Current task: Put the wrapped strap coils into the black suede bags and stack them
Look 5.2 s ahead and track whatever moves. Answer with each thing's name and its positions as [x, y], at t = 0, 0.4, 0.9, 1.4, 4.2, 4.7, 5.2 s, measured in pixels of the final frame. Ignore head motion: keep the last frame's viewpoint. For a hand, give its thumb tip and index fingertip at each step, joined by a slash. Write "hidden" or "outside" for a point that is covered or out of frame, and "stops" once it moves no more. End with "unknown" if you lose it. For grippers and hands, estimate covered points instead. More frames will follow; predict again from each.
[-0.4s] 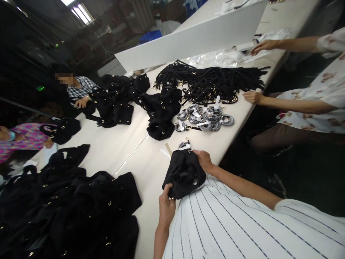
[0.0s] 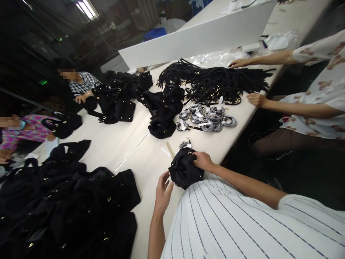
black suede bag: [186, 168] [188, 168] [190, 169] [190, 167] hidden hidden [198, 167]
wrapped strap coil: [185, 145] [185, 145] [183, 146] [208, 135] hidden hidden hidden
left hand: [173, 180]/[170, 172] [176, 171]/[174, 161] [178, 169]/[176, 160] [176, 164]/[175, 158] unknown
right hand: [194, 160]/[194, 159] [199, 156]/[194, 154] [183, 151]/[183, 142] [208, 137]/[208, 135] unknown

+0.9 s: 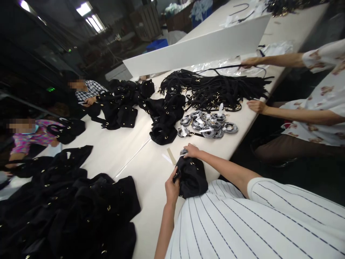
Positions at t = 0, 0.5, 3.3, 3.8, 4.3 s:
black suede bag: [191, 177] [192, 175] hidden hidden [200, 176]
wrapped strap coil: [184, 153] [209, 143] hidden hidden hidden
right hand: [184, 158]/[184, 149] [209, 144]/[210, 142] unknown

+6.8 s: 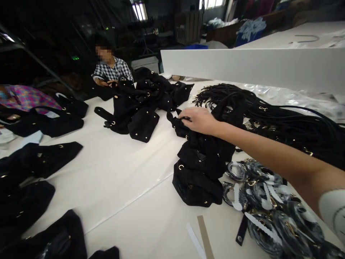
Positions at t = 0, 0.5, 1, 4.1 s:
black suede bag: [184, 127] [183, 129] [188, 199] outside
right hand: [187, 121]/[181, 119] [182, 128]/[181, 125] [264, 190]/[220, 194] outside

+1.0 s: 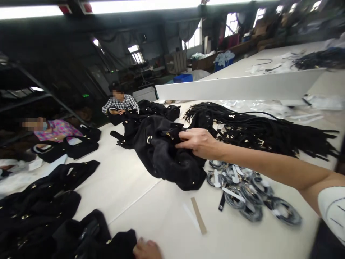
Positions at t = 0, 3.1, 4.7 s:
black suede bag: [164, 150] outside outside
wrapped strap coil: [251, 209] [251, 209] outside
left hand: [151, 228]/[146, 227] outside/[215, 258] outside/[226, 241]
right hand: [188, 143]/[175, 148] outside outside

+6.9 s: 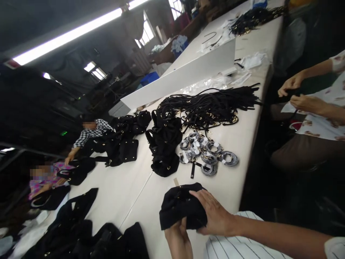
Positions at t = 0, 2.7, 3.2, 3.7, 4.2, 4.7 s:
black suede bag: [182, 207] [161, 161] stops
black suede bag: [127, 151] [127, 151] [126, 152] [122, 182] [172, 226] [197, 212]
right hand: [203, 231]/[192, 194] [130, 195]/[121, 192] [130, 163]/[132, 156] [131, 188]/[134, 193] [191, 222]/[201, 218] [214, 200]/[212, 195]

